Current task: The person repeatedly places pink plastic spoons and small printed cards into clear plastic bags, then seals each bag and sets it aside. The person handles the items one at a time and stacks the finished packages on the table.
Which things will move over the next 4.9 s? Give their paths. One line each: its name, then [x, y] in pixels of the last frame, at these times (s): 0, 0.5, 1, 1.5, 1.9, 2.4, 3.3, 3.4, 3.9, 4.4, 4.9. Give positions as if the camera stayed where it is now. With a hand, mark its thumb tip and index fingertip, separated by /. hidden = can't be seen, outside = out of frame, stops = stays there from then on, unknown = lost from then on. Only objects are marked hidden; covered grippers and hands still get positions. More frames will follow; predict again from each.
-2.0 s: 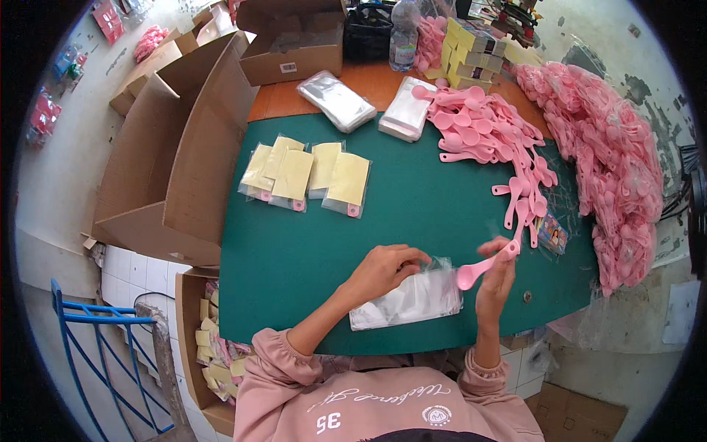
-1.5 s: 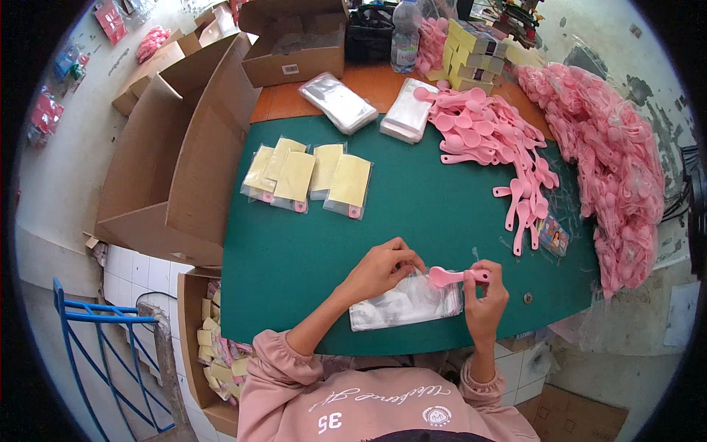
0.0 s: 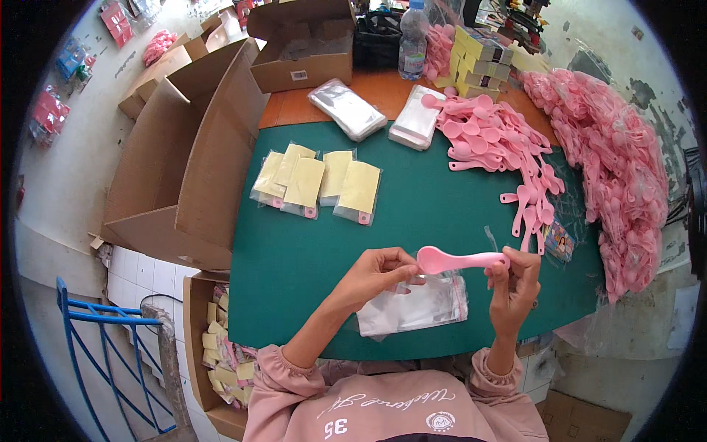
pink plastic spoon: [461, 261] [444, 273] [464, 234] [464, 233] [456, 243] [456, 247] [463, 232] [463, 233] [462, 236] [460, 244] [434, 259]
clear plastic bag: [407, 298] [394, 316] [402, 258] [405, 276] [409, 276] [411, 265] [410, 258] [408, 259] [408, 271] [411, 277] [422, 265]
left hand: [413, 264]/[417, 269] [420, 274]/[431, 276] [419, 245]/[426, 239] [421, 246]/[427, 232] [425, 254]/[432, 241] [426, 250]/[430, 241] [418, 240]/[419, 234] [417, 238]/[417, 234] [418, 240]/[420, 235] [422, 246]/[425, 244] [429, 246]/[436, 247]
right hand: [495, 263]/[503, 253] [475, 256]/[480, 244] [496, 228]/[501, 220] [502, 227]/[505, 216] [489, 231]/[494, 222] [485, 229]/[483, 224] [494, 227]/[497, 219] [495, 230]/[498, 221] [495, 232]/[499, 223] [490, 234]/[493, 225] [462, 243]/[466, 235]

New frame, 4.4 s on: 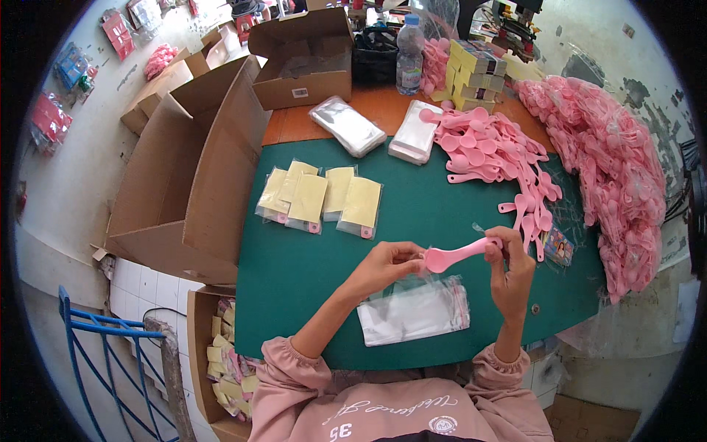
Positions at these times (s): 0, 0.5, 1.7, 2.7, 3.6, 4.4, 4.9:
pink plastic spoon: [460, 254] [435, 269] [398, 275] [403, 283] [414, 283] [435, 245] [430, 247]
clear plastic bag: [413, 287] [424, 276] [414, 249] [421, 263] [427, 269] [420, 236] [413, 233]
printed card with yellow back: [558, 248] [558, 248] [557, 245] [495, 225] [428, 263] [415, 220] [411, 224]
left hand: [423, 257]/[427, 256] [430, 257]/[437, 258] [410, 228]/[426, 243] [428, 241]/[442, 253] [415, 275]/[419, 241] [406, 246]/[405, 233] [406, 269]/[389, 236]
right hand: [489, 243]/[491, 234] [462, 253]/[465, 245] [563, 220]/[565, 213] [517, 224]/[517, 219] [452, 264]/[457, 257] [435, 262]/[433, 238] [413, 282]/[414, 270]

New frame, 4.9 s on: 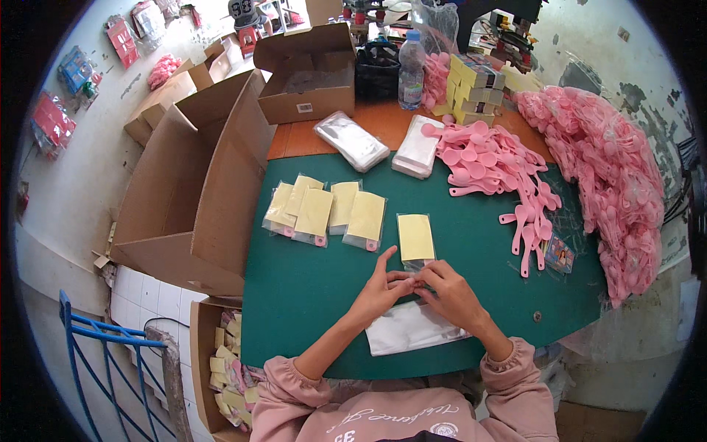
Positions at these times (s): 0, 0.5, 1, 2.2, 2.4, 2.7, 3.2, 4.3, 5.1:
pink plastic spoon: [433, 258] [428, 260] [422, 262] [419, 266] [424, 265] [428, 260] [428, 265] [373, 249] [373, 249]
clear plastic bag: [416, 245] [414, 241] [413, 242] [409, 249] [412, 245] [416, 246] [413, 242] [387, 227] [387, 227]
printed card with yellow back: [415, 236] [414, 233] [413, 233] [407, 239] [413, 237] [414, 235] [412, 239] [389, 224] [389, 224]
pink plastic spoon: hidden hidden hidden hidden hidden hidden hidden [527, 243] [473, 298]
left hand: [410, 281]/[394, 248] [408, 282]/[397, 255] [401, 281]/[397, 257] [400, 274]/[411, 270] [398, 268]/[408, 266] [395, 271]/[402, 264] [404, 276]/[401, 271] [424, 302]/[425, 283] [429, 296]/[426, 289]
right hand: [417, 293]/[418, 281] [417, 289]/[419, 279] [416, 293]/[417, 281] [452, 273]/[458, 233] [429, 281]/[428, 264] [435, 273]/[435, 263] [433, 271]/[435, 270] [515, 245]/[524, 241] [494, 280]/[495, 274]

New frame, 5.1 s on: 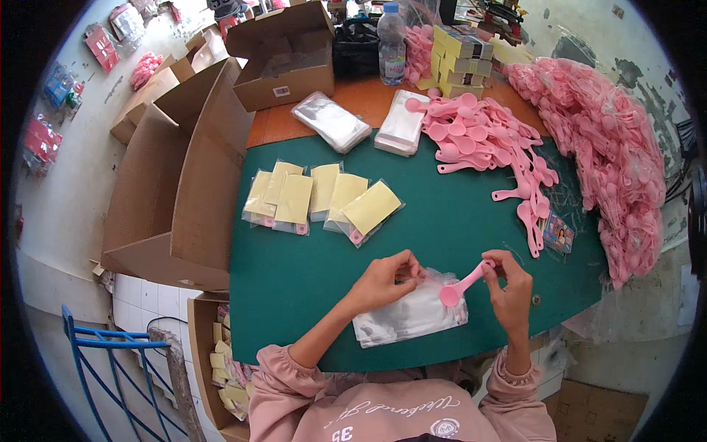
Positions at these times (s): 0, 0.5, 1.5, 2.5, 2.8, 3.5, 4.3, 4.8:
pink plastic spoon: [466, 283] [465, 260] [388, 283] [386, 294] [386, 290] [415, 269] [425, 237] [420, 245]
clear plastic bag: [409, 306] [406, 297] [408, 256] [402, 283] [405, 278] [417, 260] [417, 221] [414, 222]
printed card with yellow back: [558, 233] [558, 233] [560, 233] [441, 263] [447, 260] [418, 255] [415, 208] [414, 210]
left hand: [419, 281]/[416, 274] [421, 277]/[420, 263] [411, 242]/[425, 250] [424, 261]/[426, 266] [422, 260]/[425, 261] [398, 269]/[406, 230] [404, 243]/[397, 226] [397, 254]/[395, 231]
right hand: [488, 263]/[488, 256] [498, 252]/[500, 242] [571, 231]/[577, 232] [448, 255]/[454, 239] [463, 251]/[460, 237] [443, 249]/[446, 240] [432, 267]/[431, 239] [408, 274]/[411, 264]

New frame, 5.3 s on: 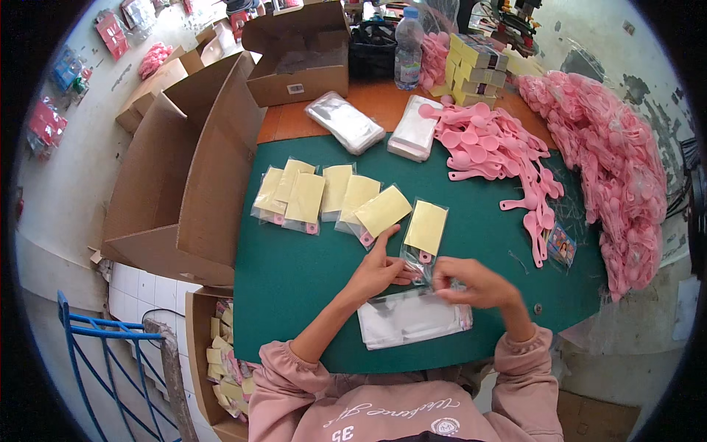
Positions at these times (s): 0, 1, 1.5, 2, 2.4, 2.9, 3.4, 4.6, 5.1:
clear plastic bag: [381, 214] [381, 214] [381, 214] [381, 214] [381, 214] [357, 200] stops
printed card with yellow back: [383, 211] [383, 211] [383, 211] [383, 211] [383, 211] [356, 195] stops
pink plastic spoon: [425, 256] [439, 255] [442, 260] [441, 261] [442, 260] [406, 228] stops
clear plastic bag: [423, 238] [433, 235] [435, 232] [435, 233] [435, 231] [398, 204] [393, 201] stops
printed card with yellow back: [425, 227] [434, 225] [435, 229] [435, 230] [436, 227] [398, 199] [393, 197] stops
pink plastic spoon: [518, 203] [518, 203] [518, 203] [518, 203] [518, 203] [517, 203] [512, 215] [469, 254] [476, 243]
clear plastic bag: hidden [417, 315] [417, 315] [417, 315] [417, 315] [417, 315] [422, 311] [421, 286] [417, 289]
left hand: [404, 265]/[401, 232] [415, 271]/[418, 260] [419, 266]/[411, 260] [415, 257]/[408, 246] [426, 257]/[426, 230] [412, 248]/[404, 213] [439, 286]/[439, 276] [431, 265]/[435, 245] [430, 263]/[436, 251]
right hand: [442, 294]/[445, 287] [449, 267]/[453, 259] [449, 263]/[451, 262] [449, 256]/[456, 256] [449, 256]/[450, 237] [505, 213]/[501, 196] [522, 221]/[520, 210] [485, 245]/[488, 226] [491, 235]/[494, 215]

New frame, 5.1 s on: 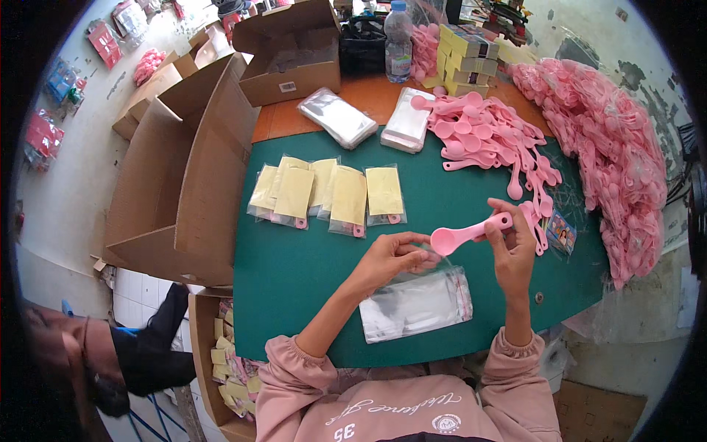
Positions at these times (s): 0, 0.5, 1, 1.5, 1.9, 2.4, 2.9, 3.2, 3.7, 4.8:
pink plastic spoon: [470, 232] [462, 234] [439, 250] [404, 279] [381, 265] [385, 271] [386, 271] [387, 269] [386, 268] [410, 234]
clear plastic bag: [412, 281] [416, 278] [418, 274] [411, 264] [398, 234] [407, 249] [408, 256] [408, 255] [406, 254] [426, 224]
printed card with yellow back: [561, 232] [561, 232] [561, 232] [561, 232] [563, 233] [508, 216] [466, 224] [463, 225] [462, 223] [424, 222]
left hand: [425, 254]/[431, 242] [425, 253]/[429, 239] [429, 243]/[441, 255] [429, 231]/[444, 242] [394, 206]/[419, 217] [414, 225]/[430, 236] [416, 225]/[429, 239] [414, 224]/[425, 238] [414, 222]/[426, 241] [387, 238]/[394, 216]
right hand: [484, 223]/[487, 204] [478, 226]/[480, 205] [460, 230]/[465, 218] [463, 272]/[438, 247] [576, 228]/[583, 231] [530, 213]/[531, 210] [489, 213]/[489, 211] [481, 218]/[480, 216] [486, 213]/[484, 210] [450, 230]/[447, 226]

